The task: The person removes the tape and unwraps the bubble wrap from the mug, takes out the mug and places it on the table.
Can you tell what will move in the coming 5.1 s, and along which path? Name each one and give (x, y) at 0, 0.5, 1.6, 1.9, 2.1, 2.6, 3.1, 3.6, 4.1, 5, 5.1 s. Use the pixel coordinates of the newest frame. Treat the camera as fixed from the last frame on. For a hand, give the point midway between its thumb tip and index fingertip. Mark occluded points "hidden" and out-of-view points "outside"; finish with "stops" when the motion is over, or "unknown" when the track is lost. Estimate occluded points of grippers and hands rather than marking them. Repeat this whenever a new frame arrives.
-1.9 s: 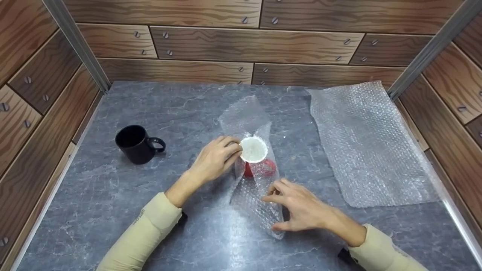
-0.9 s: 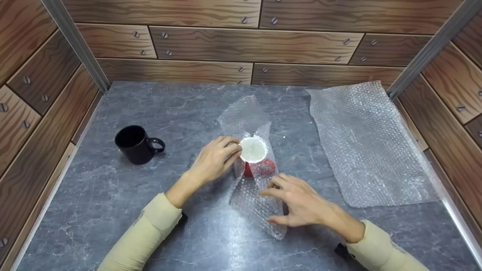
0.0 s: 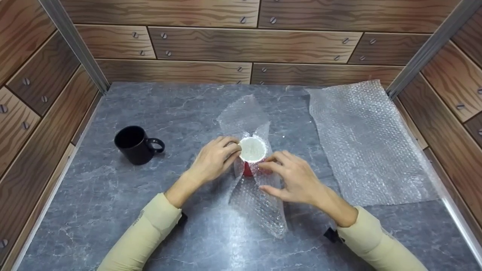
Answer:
right hand: (266, 180) (261, 171) (256, 167) (256, 166) (256, 165) (257, 164) (261, 164) (267, 163) (273, 162) (287, 164) (289, 164)

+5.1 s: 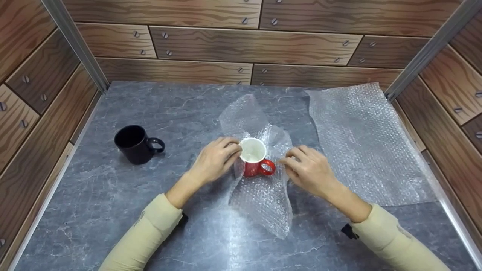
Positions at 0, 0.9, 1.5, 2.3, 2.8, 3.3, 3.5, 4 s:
right hand: (289, 165) (306, 166) (316, 167) (318, 172) (312, 181) (307, 184) stops

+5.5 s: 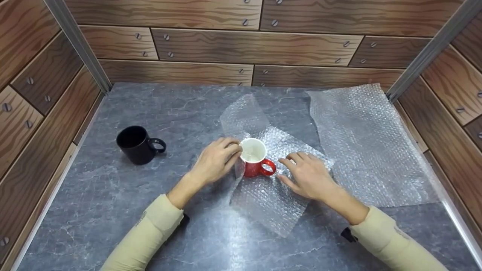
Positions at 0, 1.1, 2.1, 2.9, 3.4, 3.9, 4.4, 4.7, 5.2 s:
left hand: (249, 155) (250, 155) (250, 160) (237, 158) (228, 150) (219, 150) (215, 160) (214, 164) (212, 168)
right hand: (284, 170) (274, 167) stops

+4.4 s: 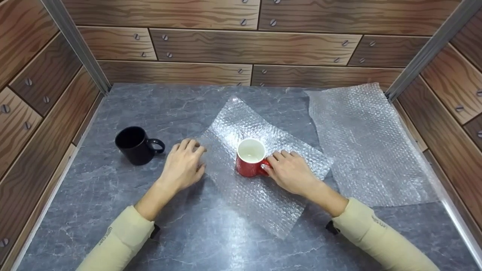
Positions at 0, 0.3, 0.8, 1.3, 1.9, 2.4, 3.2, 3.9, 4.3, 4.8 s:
left hand: (213, 160) (213, 164) (211, 169) (212, 171) (212, 172) (212, 171) (239, 164) (254, 160) stops

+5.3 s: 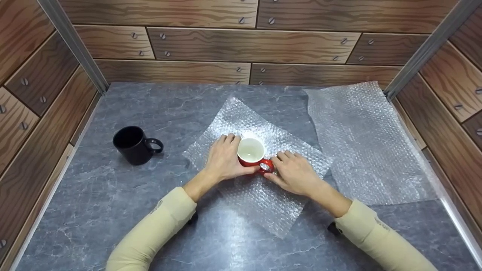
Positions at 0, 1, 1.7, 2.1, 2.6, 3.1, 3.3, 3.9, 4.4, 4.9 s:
red mug with white interior: (252, 156) (253, 158) (243, 158) (233, 158) (216, 161) (196, 165) (187, 167) (168, 172) (152, 176) (140, 178)
clear bubble wrap sheet: (257, 165) (255, 165) (258, 165) (258, 163) (262, 159) (269, 154) (270, 153) (273, 149) (274, 147) (274, 145)
left hand: (256, 157) (257, 159) (248, 160) (238, 159) (223, 164) (203, 169) (195, 171) (177, 175) (161, 178) (151, 179)
right hand: (275, 172) (282, 184) (285, 184) (287, 184) (288, 181) (289, 178) (290, 177) (291, 173) stops

